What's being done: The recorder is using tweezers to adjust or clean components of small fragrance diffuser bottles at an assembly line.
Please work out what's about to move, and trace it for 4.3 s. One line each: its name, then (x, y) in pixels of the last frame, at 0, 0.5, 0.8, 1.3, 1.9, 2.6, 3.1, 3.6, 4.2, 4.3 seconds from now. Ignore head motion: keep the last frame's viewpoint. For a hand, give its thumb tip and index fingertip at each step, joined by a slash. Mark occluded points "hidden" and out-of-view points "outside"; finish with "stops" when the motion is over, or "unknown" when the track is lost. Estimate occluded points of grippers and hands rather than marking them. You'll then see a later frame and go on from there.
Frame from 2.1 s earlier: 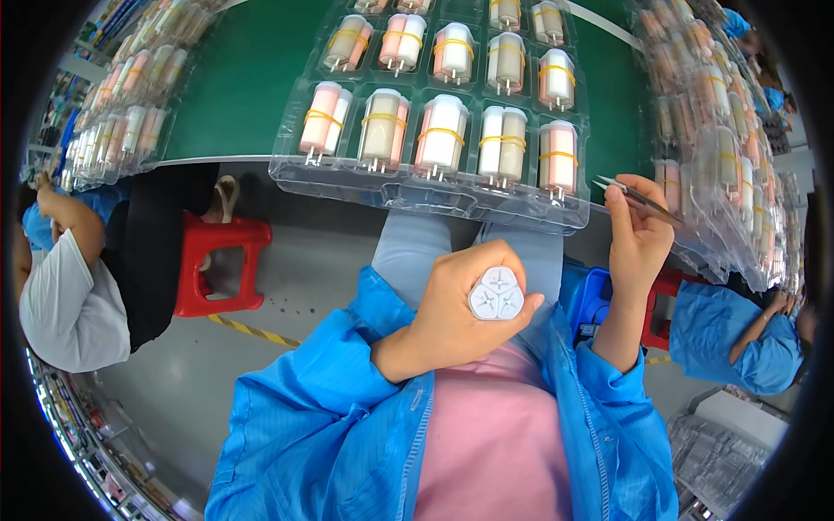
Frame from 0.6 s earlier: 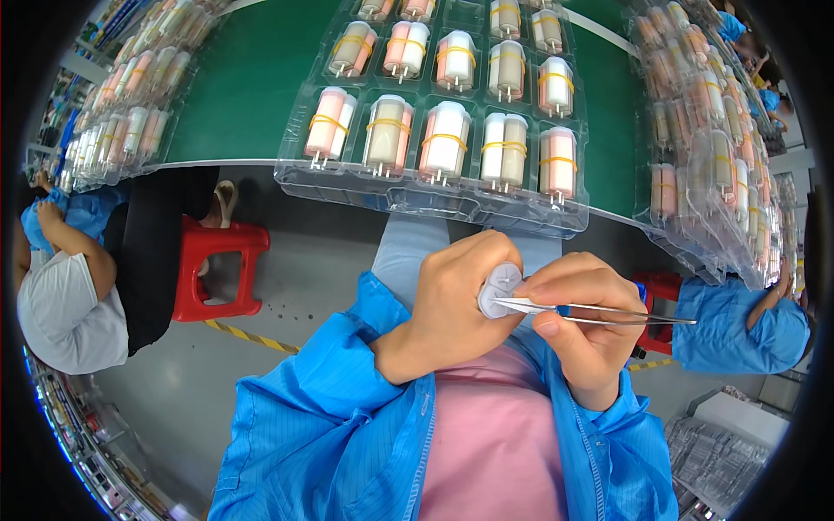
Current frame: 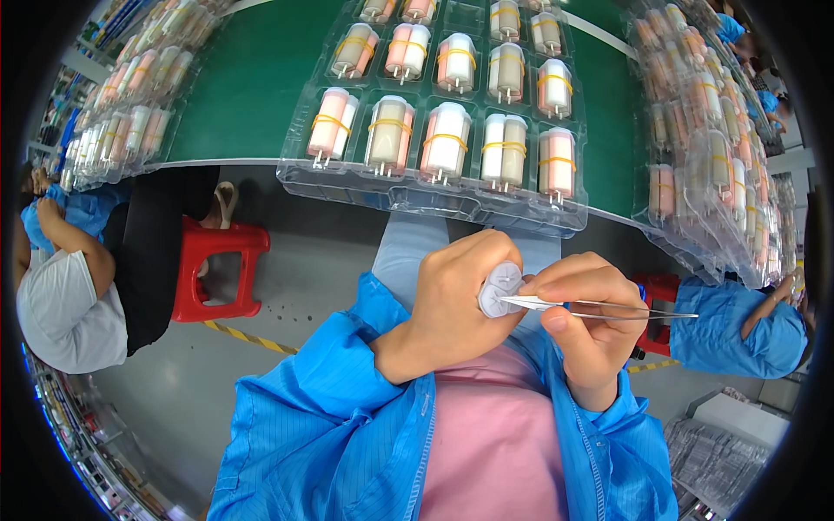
metal tweezers with white tips: (598, 309) (593, 311) (594, 310) (591, 311) (572, 358) (597, 309) stops
left hand: (529, 293)/(510, 279) (535, 294)/(509, 277) (534, 292)/(509, 278) (525, 293)/(507, 280) (512, 289)/(500, 273) (533, 310)/(512, 292) (520, 307)/(511, 286) (526, 304)/(511, 287) (520, 299)/(507, 285) (519, 298)/(507, 284)
right hand: (530, 318)/(542, 292) (525, 317)/(537, 290) (529, 317)/(538, 292) (524, 314)/(534, 294) (504, 325)/(522, 312) (533, 309)/(546, 285) (533, 306)/(544, 282) (533, 304)/(544, 286) (527, 303)/(535, 287) (526, 303)/(535, 287)

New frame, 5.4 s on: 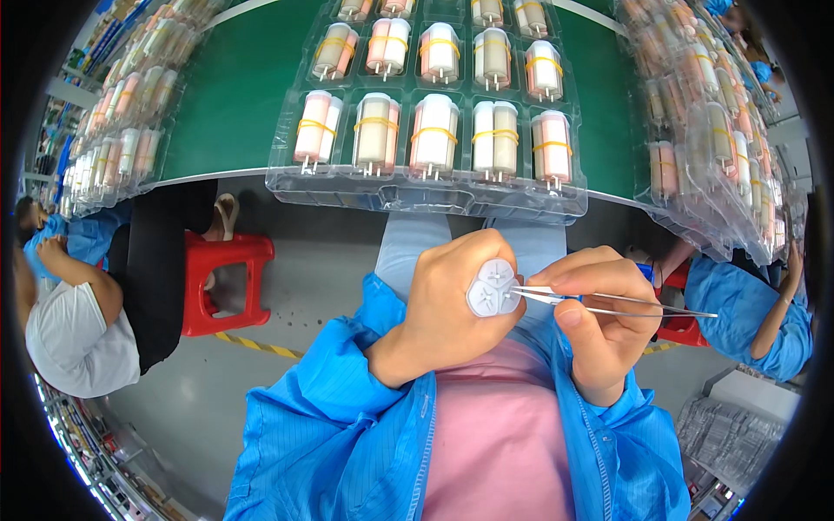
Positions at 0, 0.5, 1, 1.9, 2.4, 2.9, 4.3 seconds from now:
bundle of three white-capped diffuser bottles: (493, 288) (493, 285) (493, 284) (493, 282) (539, 274) (516, 299) (495, 287)
metal tweezers with white tips: (612, 303) (606, 308) (607, 312) (598, 301) (622, 248) (608, 259) (591, 306)
right hand: (545, 307)/(556, 282) (537, 316)/(548, 288) (537, 326)/(550, 295) (540, 317)/(542, 284) (618, 247)/(598, 220) (595, 260)/(577, 230) (520, 315)/(531, 293)

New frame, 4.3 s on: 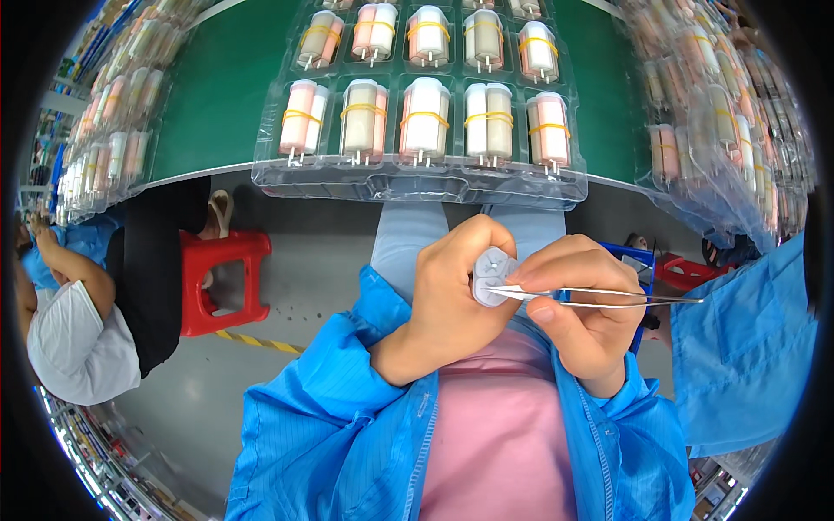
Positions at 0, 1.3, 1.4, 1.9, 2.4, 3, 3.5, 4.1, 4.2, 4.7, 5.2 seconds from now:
bundle of three white-capped diffuser bottles: (493, 277) (496, 280) (497, 280) (499, 280) (498, 278) (495, 281) (499, 288) stops
metal tweezers with white tips: (594, 297) (595, 293) (595, 293) (596, 313) (616, 295) (603, 312) (605, 295) (605, 291) (607, 288) (606, 288) (596, 329)
left hand: (528, 278)/(505, 262) (519, 280)/(504, 265) (518, 280)/(505, 264) (517, 279)/(501, 256) (514, 279)/(506, 260) (523, 296)/(512, 273) (534, 298)/(517, 276) (530, 297)/(518, 277) (529, 297)/(517, 278) (521, 292)/(513, 275) (512, 291)/(508, 267)
right hand: (519, 307)/(529, 283) (528, 302)/(531, 284) (527, 302)/(531, 285) (513, 309)/(524, 295) (538, 301)/(551, 277) (521, 317)/(537, 291) (528, 298)/(539, 273) (527, 295)/(536, 273) (530, 294)/(538, 272) (530, 291)/(535, 277) (517, 303)/(526, 285)

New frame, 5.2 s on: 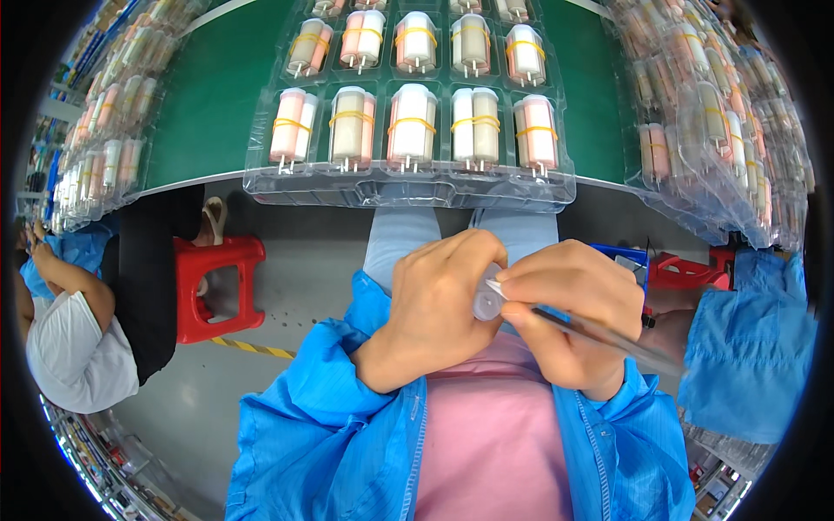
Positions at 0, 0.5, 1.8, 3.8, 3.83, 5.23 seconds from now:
bundle of three white-capped diffuser bottles: (489, 292) (480, 303) (514, 278) (490, 289) stops
metal tweezers with white tips: (586, 330) (611, 299) (619, 274) (596, 306) (596, 306) (618, 305)
left hand: (503, 293)/(498, 270) (513, 316)/(506, 296) (534, 299)/(523, 250) (506, 289)/(498, 272) stops
right hand: (507, 306)/(516, 288) (544, 309)/(554, 282) (560, 284)/(566, 247) (520, 320)/(528, 299) (520, 320)/(528, 300) (551, 313)/(562, 282)

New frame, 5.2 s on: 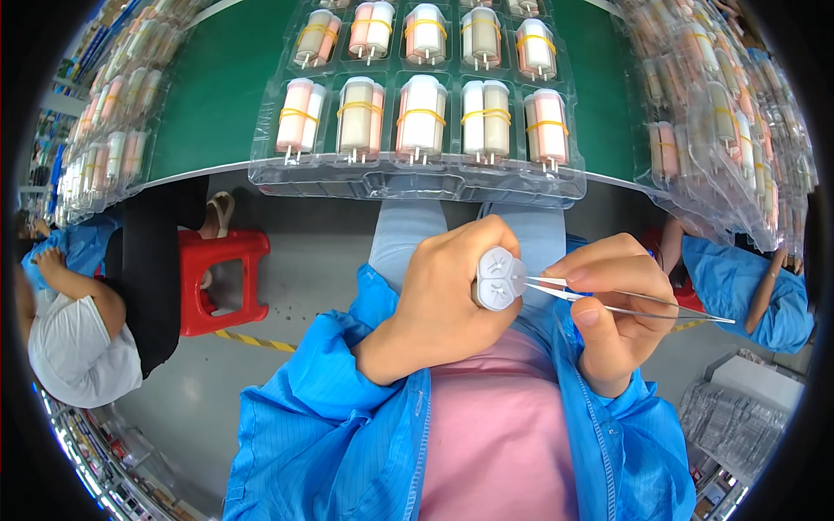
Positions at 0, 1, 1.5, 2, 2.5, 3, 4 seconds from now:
bundle of three white-capped diffuser bottles: (498, 279) (499, 295) (503, 298) (504, 298) (504, 301) (503, 299) (495, 282)
metal tweezers with white tips: (627, 302) (616, 304) (610, 297) (610, 298) (611, 294) (612, 307) (639, 286)
left hand: (511, 288)/(506, 268) (522, 304)/(520, 281) (522, 307)/(521, 281) (534, 311)/(516, 285) (528, 312)/(515, 289) (523, 304)/(511, 282) (525, 306)/(517, 289)
right hand: (560, 309)/(571, 277) (542, 315)/(555, 277) (528, 311)/(540, 283) (528, 310)/(541, 283) (531, 305)/(542, 282) (525, 304)/(537, 290) (583, 294)/(594, 258)

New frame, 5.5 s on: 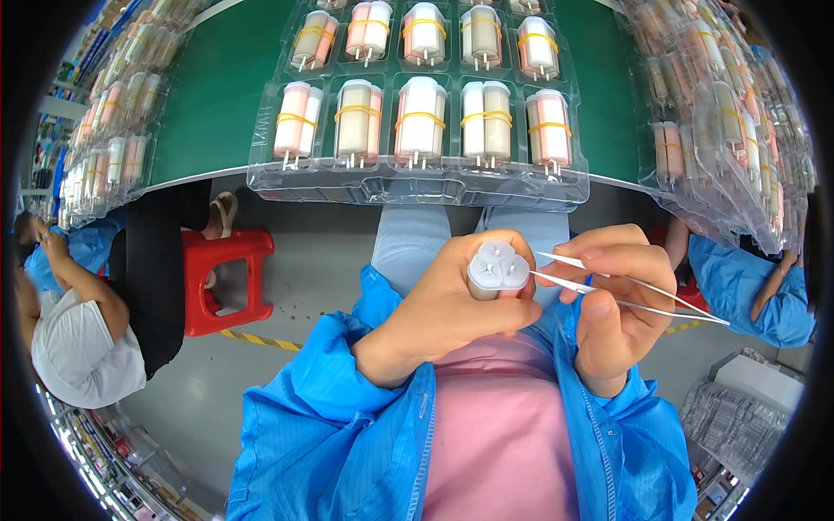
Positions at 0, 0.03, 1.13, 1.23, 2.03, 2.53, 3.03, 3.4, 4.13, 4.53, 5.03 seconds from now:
metal tweezers with white tips: (629, 292) (629, 293) (620, 258) (625, 264) (613, 298) (604, 337) (602, 332) (604, 332) (639, 312) (628, 310) (636, 300)
left hand: (540, 313)/(532, 285) (541, 312)/(532, 285) (549, 302)/(533, 260) (545, 297)/(527, 257) (515, 273)/(510, 249) (535, 293)/(521, 261) (529, 281)/(515, 254) (522, 278)/(511, 256) (536, 289)/(521, 265) (544, 298)/(524, 269) (553, 296)/(526, 273)
right hand: (578, 303)/(586, 253) (576, 304)/(584, 255) (580, 267)/(580, 226) (581, 275)/(584, 234) (547, 304)/(558, 276) (519, 330)/(540, 298) (517, 321)/(536, 292) (518, 321)/(535, 292) (566, 303)/(584, 280) (555, 302)/(570, 280) (574, 300)/(585, 267)

